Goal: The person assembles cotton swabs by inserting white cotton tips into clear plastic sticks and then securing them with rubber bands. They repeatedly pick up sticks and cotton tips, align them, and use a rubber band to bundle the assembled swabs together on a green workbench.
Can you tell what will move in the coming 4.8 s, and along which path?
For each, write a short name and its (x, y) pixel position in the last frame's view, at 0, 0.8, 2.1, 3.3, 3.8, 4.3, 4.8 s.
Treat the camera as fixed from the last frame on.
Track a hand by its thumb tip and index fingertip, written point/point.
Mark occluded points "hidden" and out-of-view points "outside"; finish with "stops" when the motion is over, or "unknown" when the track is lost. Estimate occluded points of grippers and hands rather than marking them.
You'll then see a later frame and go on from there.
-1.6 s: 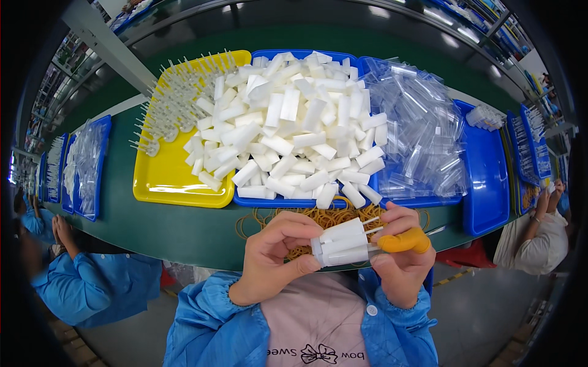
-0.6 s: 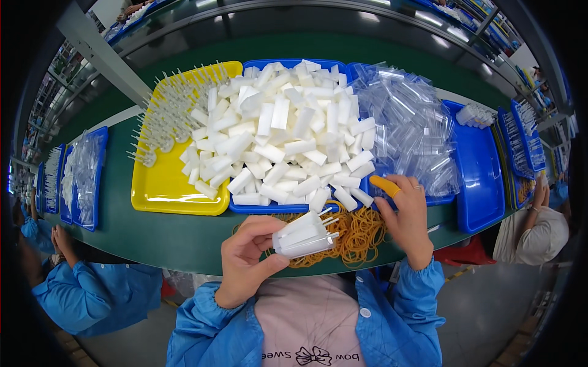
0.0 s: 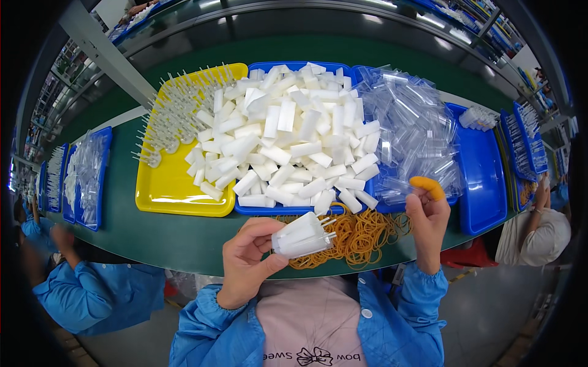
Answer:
white foam cylinder assembly with prongs: (301, 237) (325, 247) (330, 245) hidden (336, 248) (336, 249) (344, 258)
clear plastic sleeve: (404, 191) (360, 234) (360, 244) hidden hidden hidden hidden
clear plastic sleeve: hidden hidden hidden hidden (395, 224) (381, 235) (387, 255)
left hand: (288, 260)/(280, 226) (313, 275)/(305, 245) (313, 267)/(309, 235) unknown
right hand: (409, 200)/(413, 182) (375, 240)/(379, 215) (372, 251)/(382, 233) (394, 177)/(400, 166) (408, 235)/(417, 204) (391, 245)/(399, 213) (396, 268)/(409, 237)

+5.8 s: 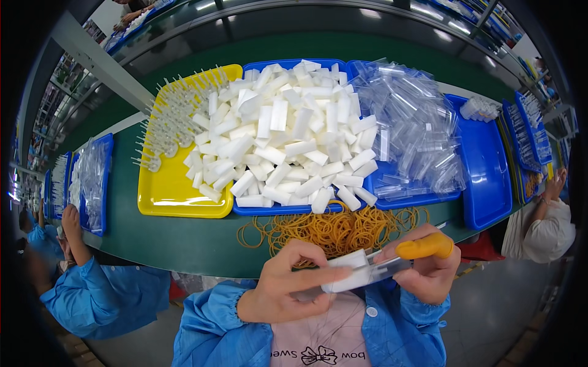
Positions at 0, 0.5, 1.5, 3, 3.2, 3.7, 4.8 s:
white foam cylinder assembly with prongs: (346, 272) (334, 246) (333, 251) (332, 249) (332, 250) (335, 251) (333, 262)
clear plastic sleeve: (386, 268) (362, 249) (338, 258) hidden hidden hidden hidden
clear plastic sleeve: hidden hidden hidden (377, 231) (372, 234) (367, 242) (339, 235)
left hand: (327, 293)/(341, 263) (312, 268)/(310, 233) (317, 274)/(313, 241) (317, 275)/(309, 245) (318, 276)/(312, 242) (318, 278)/(333, 250) (326, 265)/(351, 241)
right hand: (392, 275)/(402, 250) (384, 260)/(395, 235) (357, 261)/(362, 245) (390, 244)/(396, 208) (386, 244)/(395, 211) (381, 250)/(387, 219) (325, 292)/(341, 221)

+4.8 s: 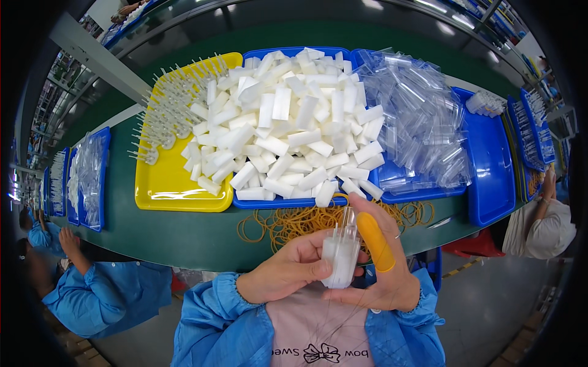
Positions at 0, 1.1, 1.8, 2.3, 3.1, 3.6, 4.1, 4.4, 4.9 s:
white foam cylinder assembly with prongs: (339, 260) (233, 231) (308, 245) (303, 274) (297, 280) (317, 271) (296, 254) (286, 242) (278, 241)
yellow rubber band: hidden hidden (331, 225) (339, 261) (326, 275) (325, 274) (294, 274) (291, 242) (283, 238)
metal tweezers: (439, 223) (439, 223) (439, 223) (439, 223) (439, 223) (439, 223) (439, 223) (439, 223) (439, 238)
left hand: (332, 263)/(357, 237) (240, 230)/(242, 204) (335, 265)/(332, 219) (318, 296)/(332, 262) (325, 290)/(330, 224) (315, 266)/(323, 212) (319, 293)/(319, 204) (280, 242)/(300, 203) (268, 240)/(300, 206)
right hand: (330, 290)/(349, 217) (319, 236)/(321, 221) (342, 232)/(347, 217) (326, 308)/(313, 301) (364, 281)/(346, 238) (318, 287)/(315, 247) (377, 260)/(398, 215) (452, 223)/(453, 214) (428, 255)/(437, 235)

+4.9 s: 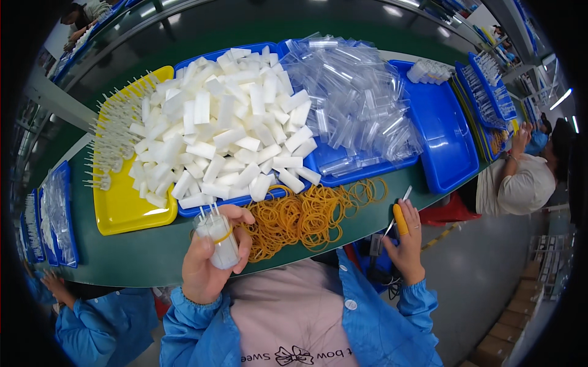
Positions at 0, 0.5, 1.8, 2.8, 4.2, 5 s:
white foam cylinder assembly with prongs: (219, 241) (226, 245) (268, 253) (278, 266) (264, 265) (267, 259)
yellow rubber band: (222, 238) (226, 246) (263, 263) (275, 270) (253, 273) (268, 265)
metal tweezers: (398, 213) (415, 211) (310, 228) (328, 258) (321, 230) (324, 218)
left hand: (206, 242)/(237, 204) (230, 253)/(245, 216) (281, 266)/(272, 229) (288, 279)/(295, 240) (281, 290)/(286, 245) (252, 254)/(283, 229)
right hand: (393, 231)/(398, 210) (415, 208)/(413, 202) (303, 240)/(297, 232) (307, 268)/(302, 258) (309, 244)/(304, 233) (326, 227)/(316, 216)

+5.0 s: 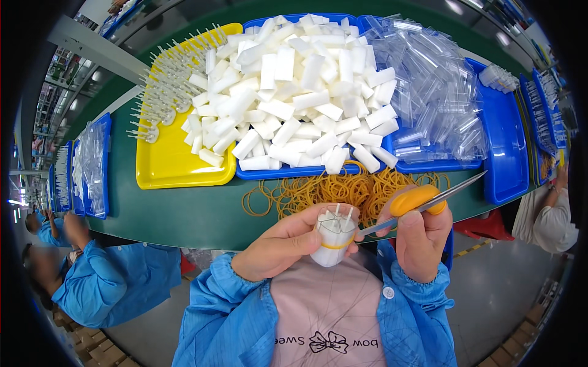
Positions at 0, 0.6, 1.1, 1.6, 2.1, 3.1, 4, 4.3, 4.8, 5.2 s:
white foam cylinder assembly with prongs: (333, 239) (328, 238) (323, 236) (312, 224) (298, 222) (299, 213) (348, 232) (349, 230) (354, 233) (350, 242)
yellow rubber band: (333, 246) (329, 246) (325, 237) (315, 232) (297, 230) (299, 213) (348, 234) (349, 233) (357, 236) (353, 245)
metal tweezers: (424, 206) (422, 205) (420, 203) (419, 200) (419, 201) hidden (454, 192) stops
left hand: (324, 232)/(351, 208) (314, 230)/(353, 206) (307, 206)/(354, 201) (302, 221)/(348, 194) (276, 214)/(339, 188) (264, 187)/(329, 194) (333, 208)/(371, 214) (333, 208)/(370, 209) (350, 236)/(367, 204) (341, 241)/(364, 210)
right hand: (405, 215)/(396, 202) (405, 213)/(396, 200) (403, 211)/(393, 198) (402, 208)/(392, 195) (402, 209)/(391, 194) (473, 204)/(478, 195) (342, 267)/(363, 197) (344, 256)/(359, 199) (344, 272)/(373, 199) (339, 272)/(360, 210)

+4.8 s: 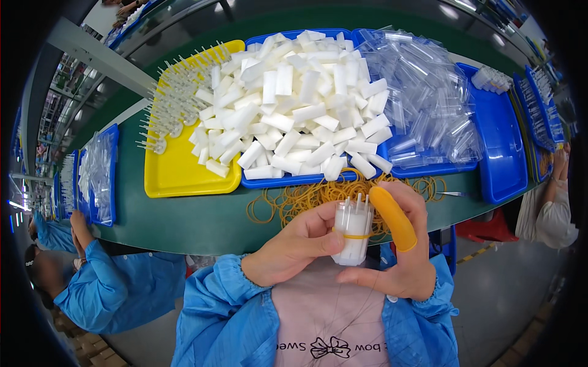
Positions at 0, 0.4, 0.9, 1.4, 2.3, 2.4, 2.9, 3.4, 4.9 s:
white foam cylinder assembly with prongs: (352, 234) (348, 242) (348, 243) (349, 239) (347, 237) (344, 235) (340, 239) (505, 143) hidden
yellow rubber band: (355, 237) (351, 245) (351, 245) (351, 242) (349, 241) (348, 240) (339, 251) (502, 142) hidden
left hand: (347, 235)/(364, 207) (339, 240)/(362, 213) (340, 239)/(360, 212) (338, 236)/(358, 210) (332, 228)/(357, 210) (336, 231)/(356, 207) (330, 248)/(348, 207) (275, 213)/(288, 198) (171, 152)/(166, 148)
right hand: (343, 272)/(367, 201) (339, 272)/(356, 211) (340, 277)/(354, 214) (339, 269)/(354, 211) (337, 267)/(354, 214) (336, 263)/(355, 211) (346, 286)/(368, 201) (509, 149)/(516, 128) (388, 171)/(389, 151)

